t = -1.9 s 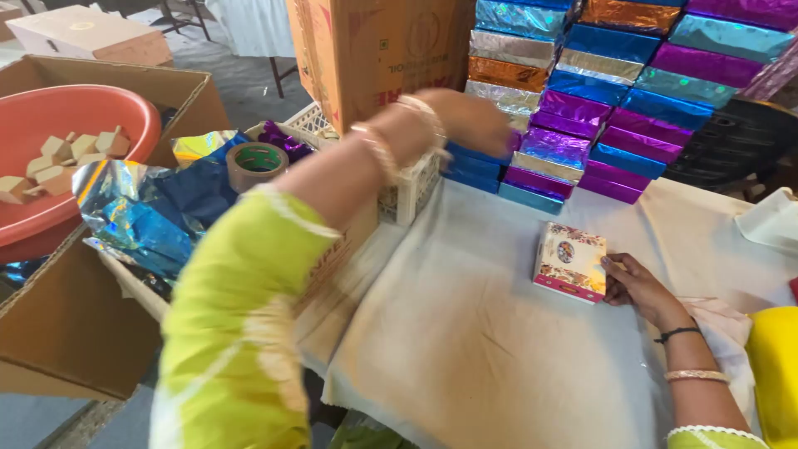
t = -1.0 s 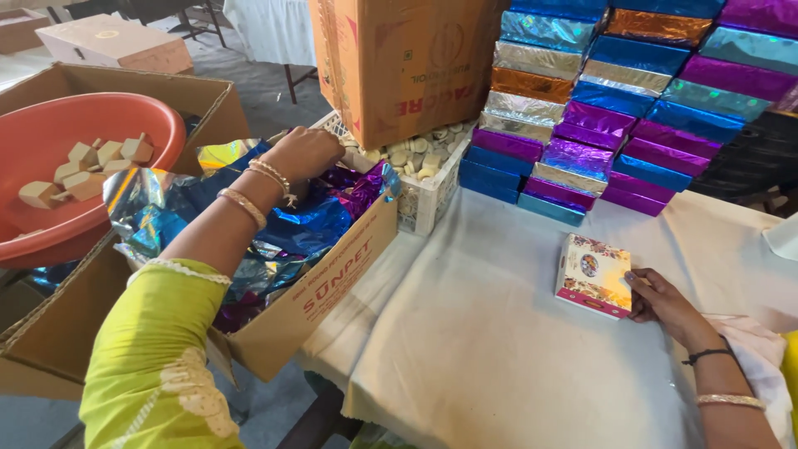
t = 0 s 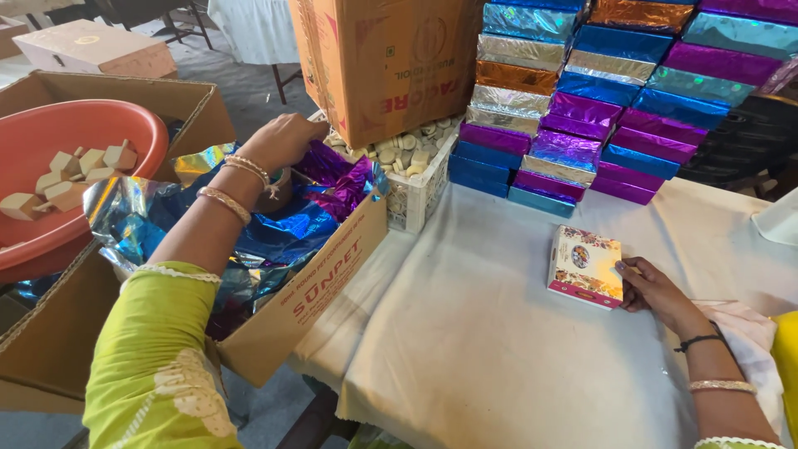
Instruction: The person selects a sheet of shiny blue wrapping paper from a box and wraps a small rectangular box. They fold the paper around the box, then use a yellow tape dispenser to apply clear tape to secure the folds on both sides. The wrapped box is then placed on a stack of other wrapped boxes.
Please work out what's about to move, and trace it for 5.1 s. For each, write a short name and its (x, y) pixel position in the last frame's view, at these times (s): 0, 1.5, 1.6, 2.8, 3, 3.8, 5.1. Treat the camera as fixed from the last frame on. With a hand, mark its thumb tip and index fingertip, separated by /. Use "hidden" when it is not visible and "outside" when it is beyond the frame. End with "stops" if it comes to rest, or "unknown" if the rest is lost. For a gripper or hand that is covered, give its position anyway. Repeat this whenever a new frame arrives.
crumpled purple foil sheet: (339, 178) (255, 179) (257, 178) (428, 142) (419, 150) (281, 197) (309, 201)
left hand: (306, 144)/(317, 139) (321, 240)/(323, 217) (320, 241)/(324, 218) (379, 133)/(389, 120) (360, 126)/(371, 107) (346, 158)/(349, 137) (246, 179)/(254, 174)
right hand: (619, 266)/(614, 268) (355, 192)/(333, 161) (344, 199)/(328, 175) (475, 133)/(483, 134) (474, 147)/(495, 134) (382, 176)/(394, 130) (359, 241)/(371, 225)

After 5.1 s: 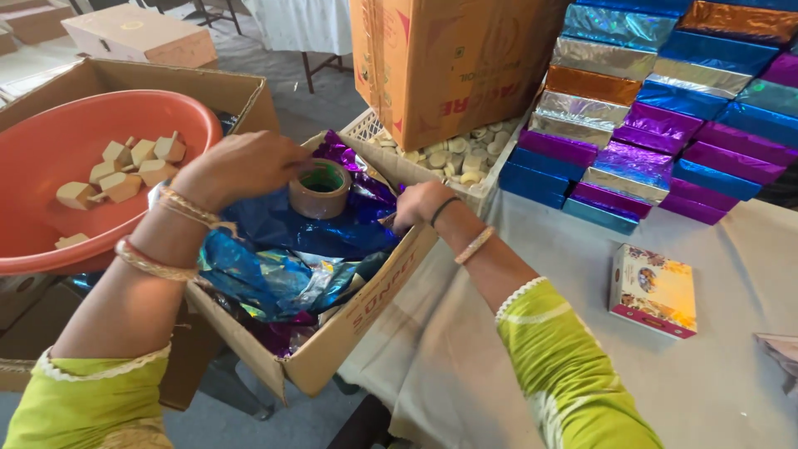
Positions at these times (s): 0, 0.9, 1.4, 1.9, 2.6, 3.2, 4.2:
crumpled purple foil sheet: (380, 197) (370, 183) stops
small purple and silver foil scrap: hidden hidden hidden (299, 312) (303, 258) (283, 326) (275, 310)
light blue holographic foil sheet: (281, 277) (281, 277) (281, 277) (312, 263) (347, 238) (339, 251) (374, 189)
left hand: (306, 172)/(311, 168) (204, 179)/(198, 162) (257, 263)/(272, 238) (291, 240)/(291, 235) (293, 226)/(286, 216) (298, 309)/(308, 305) (303, 288)/(286, 313)
right hand: (398, 236)/(409, 222) (394, 211)/(410, 213) (376, 224)/(378, 213) (345, 251)/(344, 234) (356, 232)/(340, 210) (355, 232)/(355, 216) (428, 170)/(436, 155)

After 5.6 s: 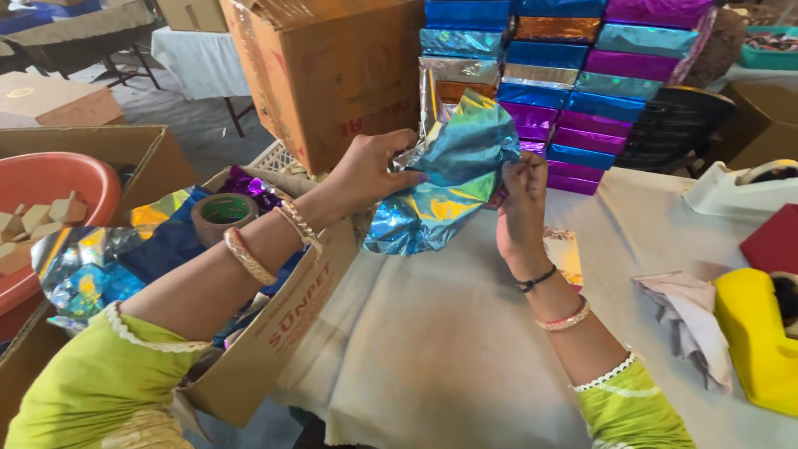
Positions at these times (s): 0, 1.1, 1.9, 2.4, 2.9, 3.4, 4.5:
light blue holographic foil sheet: (443, 175) (309, 216) (306, 230) (309, 233) (298, 233) stops
shiny dark blue wrapping sheet with silver back: (168, 249) (168, 249) (168, 249) (168, 249) (168, 249) (189, 261) (179, 208)
left hand: (424, 181)/(422, 153) (263, 207)/(285, 204) (192, 303)/(209, 267) (205, 265)/(193, 250) (204, 235)/(204, 226) (233, 215)/(224, 196) (277, 287)/(287, 236)
right hand: (506, 168)/(516, 158) (350, 184)/(342, 188) (327, 237)/(325, 223) (321, 241)/(308, 225) (305, 236)/(296, 229) (261, 243)/(272, 236) (292, 168)/(299, 179)

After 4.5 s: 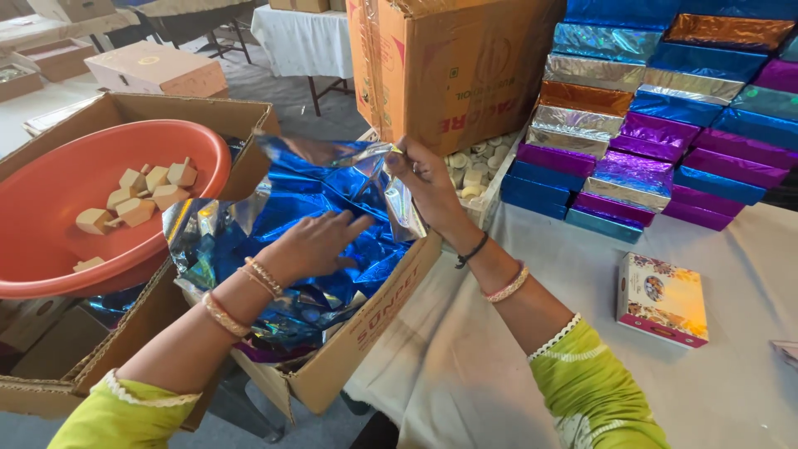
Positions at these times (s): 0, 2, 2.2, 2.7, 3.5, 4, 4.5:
brown packing tape roll: hidden (358, 190) (358, 190) (358, 190) (358, 190) (360, 205) (343, 157)
light blue holographic foil sheet: (382, 224) (382, 224) (387, 212) (444, 231) (336, 245) (358, 291) (358, 291)
shiny dark blue wrapping sheet with silver back: (330, 200) hidden (398, 111) (507, 173) (599, 206) (596, 213) (588, 217)
right hand: (390, 159)/(393, 170) (409, 178)/(394, 156) (458, 165)/(457, 118) (514, 167)/(517, 155) (653, 178)/(644, 164) (664, 171)/(635, 151) (645, 182)/(633, 169)

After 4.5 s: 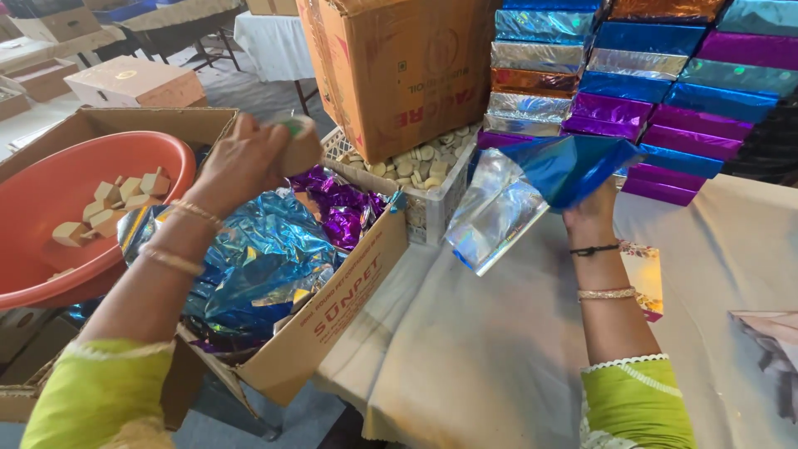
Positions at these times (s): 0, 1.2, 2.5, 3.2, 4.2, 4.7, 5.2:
brown packing tape roll: (294, 145) (289, 247) stops
shiny dark blue wrapping sheet with silver back: (539, 190) (584, 268) (557, 266) (567, 291) (562, 279) (555, 281) (550, 277)
left hand: (282, 188)/(284, 150) (594, 245)/(635, 171) (584, 245)/(602, 219) (583, 226)/(594, 216) (585, 244)/(586, 233) (602, 286)/(609, 249) (602, 283)/(606, 245)
right hand: (599, 155)/(588, 143) (639, 178)/(641, 172) (609, 233)/(616, 240) (614, 236)/(616, 248) (634, 225)/(631, 217) (628, 227)/(629, 220) (624, 234)/(622, 235)

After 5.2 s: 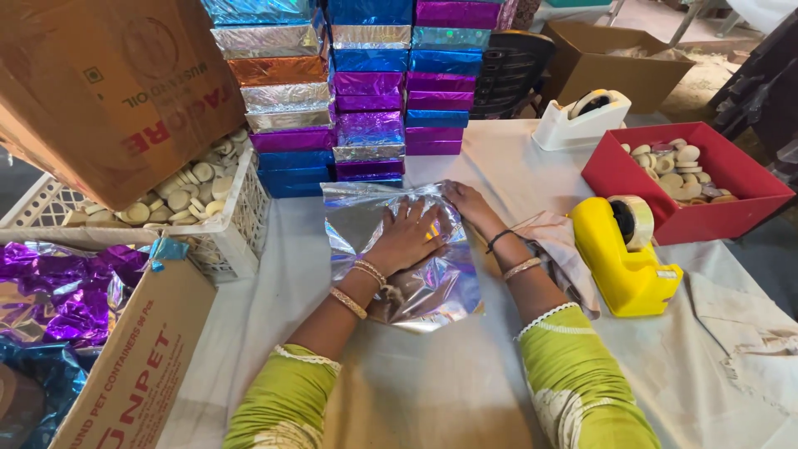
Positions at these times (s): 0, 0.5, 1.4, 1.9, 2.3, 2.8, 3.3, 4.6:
small floral printed box: hidden hidden (474, 228) (492, 226) stops
shiny dark blue wrapping sheet with silver back: (401, 253) (403, 258) (398, 254) (408, 264) (405, 253) (397, 256) (376, 262) (414, 260)
left hand: (443, 243)/(434, 207) (439, 240)/(432, 206) (441, 238)/(434, 198) (441, 247)/(436, 216) (410, 258)/(414, 211) (399, 260)/(409, 218) (393, 254)/(406, 217) (407, 254)/(406, 243)
right hand: (445, 190)/(444, 190) (464, 194)/(460, 197) (469, 189)/(468, 191) (451, 190)/(453, 182) (441, 258)/(430, 231) (461, 243)/(431, 228) (434, 290)/(395, 265) (438, 184)/(448, 186)

